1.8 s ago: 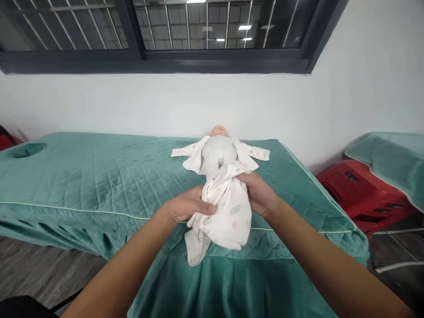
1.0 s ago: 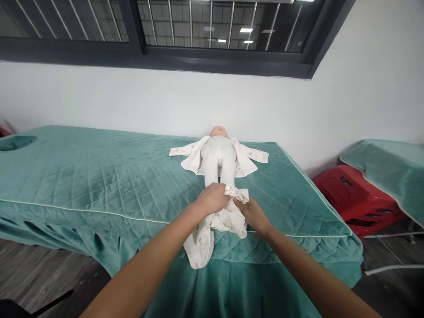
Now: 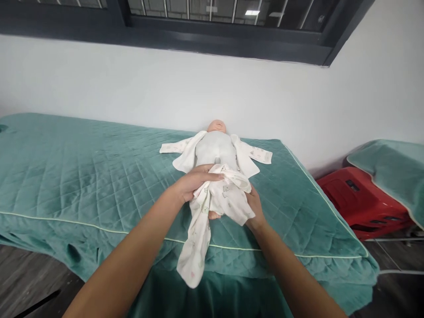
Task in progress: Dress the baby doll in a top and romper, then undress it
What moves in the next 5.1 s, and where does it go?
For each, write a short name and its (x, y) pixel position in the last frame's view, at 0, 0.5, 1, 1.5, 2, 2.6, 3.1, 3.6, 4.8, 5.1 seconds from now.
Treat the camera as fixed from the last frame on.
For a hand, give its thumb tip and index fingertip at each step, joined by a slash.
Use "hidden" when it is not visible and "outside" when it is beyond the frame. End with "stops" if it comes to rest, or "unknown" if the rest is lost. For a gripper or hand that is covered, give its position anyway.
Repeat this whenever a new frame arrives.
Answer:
white patterned baby romper pants: (213, 201) (215, 185) (209, 185) (209, 183) (209, 189) (208, 184) (212, 187) (224, 205) (220, 209) (221, 207)
left hand: (227, 177)/(228, 173) (227, 156)/(222, 157) (214, 161)/(211, 161) (209, 158)/(209, 161) (206, 158)/(202, 162) (208, 162)/(206, 161) (211, 164)/(209, 164) (217, 194)/(219, 195) (199, 210)/(196, 215) (202, 203)/(198, 207)
right hand: (236, 183)/(234, 177) (235, 169)/(233, 165) (223, 166)/(224, 156) (211, 154)/(219, 158) (207, 172)/(204, 170) (206, 167)/(202, 165) (211, 166)/(206, 164) (214, 185)/(212, 184) (210, 193)/(217, 187) (212, 187)/(216, 185)

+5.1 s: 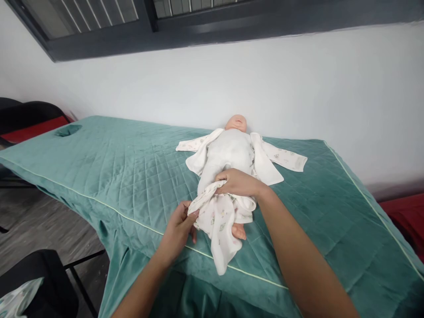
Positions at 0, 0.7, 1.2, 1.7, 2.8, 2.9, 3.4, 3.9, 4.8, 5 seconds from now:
white patterned baby romper pants: (223, 217) (217, 197) (213, 195) (217, 194) (219, 191) (219, 191) (219, 191) (219, 191) (223, 191) (223, 190)
left hand: (201, 208)/(199, 211) (202, 174)/(202, 171) (200, 169)/(204, 164) (203, 170)/(204, 165) (206, 218)/(204, 196) (201, 211)/(203, 196) (195, 210)/(198, 194) (212, 223)/(215, 214) (221, 153)/(223, 152) (229, 164)/(234, 167)
right hand: (215, 193)/(221, 191) (214, 172)/(212, 175) (211, 189)/(213, 186) (220, 173)/(218, 174) (223, 169)/(221, 171) (223, 169)/(222, 171) (222, 169)/(222, 172) (221, 170)/(222, 172) (232, 161)/(237, 170) (234, 163)/(238, 166)

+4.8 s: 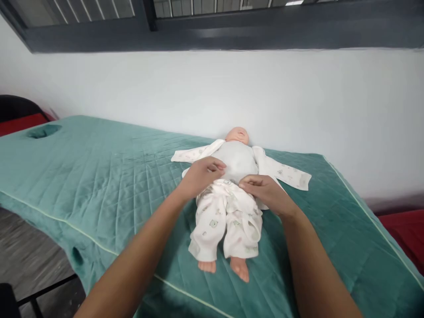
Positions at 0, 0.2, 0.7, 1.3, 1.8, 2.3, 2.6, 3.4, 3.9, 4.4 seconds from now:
white patterned baby romper pants: (227, 219) (227, 218) (224, 209) (224, 204) (224, 207) (223, 205) (225, 204) (229, 210) stops
left hand: (225, 173)/(226, 171) (234, 187)/(238, 188) (228, 178)/(223, 182) (212, 158)/(209, 160) (222, 164)/(216, 168) (205, 156)/(200, 162) (210, 158)/(204, 164) (208, 166)/(208, 168) (208, 167)/(209, 167) (212, 173)/(214, 171)
right hand: (238, 183)/(242, 192) (240, 184)/(243, 187) (240, 186)/(240, 179) (256, 168)/(260, 161) (243, 168)/(245, 165) (248, 169)/(251, 166) (252, 168)/(257, 163) (254, 177)/(254, 173) (252, 183)/(254, 176) (251, 182)/(249, 176)

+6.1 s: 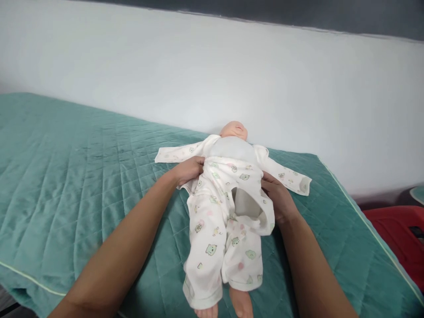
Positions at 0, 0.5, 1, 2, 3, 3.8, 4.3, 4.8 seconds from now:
white patterned baby romper pants: (227, 223) (227, 224) (225, 225) (224, 227) (225, 219) (232, 207) stops
left hand: (210, 175)/(213, 174) (204, 174)/(205, 172) (212, 159)/(211, 158) (219, 168)/(211, 167) (218, 149)/(218, 152) (218, 138)/(217, 142) (219, 149)/(227, 143) (204, 155)/(207, 144)
right hand: (254, 179)/(250, 173) (257, 179)/(258, 176) (256, 171)/(258, 170) (248, 177)/(252, 184) (246, 158)/(250, 167) (247, 144)/(252, 153) (239, 155)/(232, 146) (248, 166)/(245, 151)

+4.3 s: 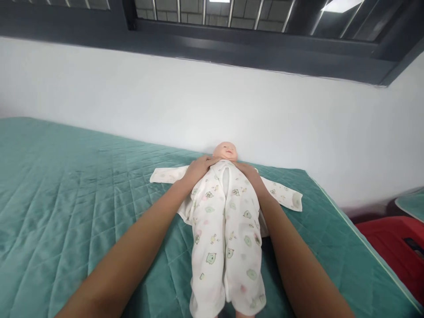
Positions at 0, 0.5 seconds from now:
left hand: (213, 168)/(220, 162) (198, 174)/(201, 164)
right hand: (232, 174)/(225, 165) (240, 184)/(237, 170)

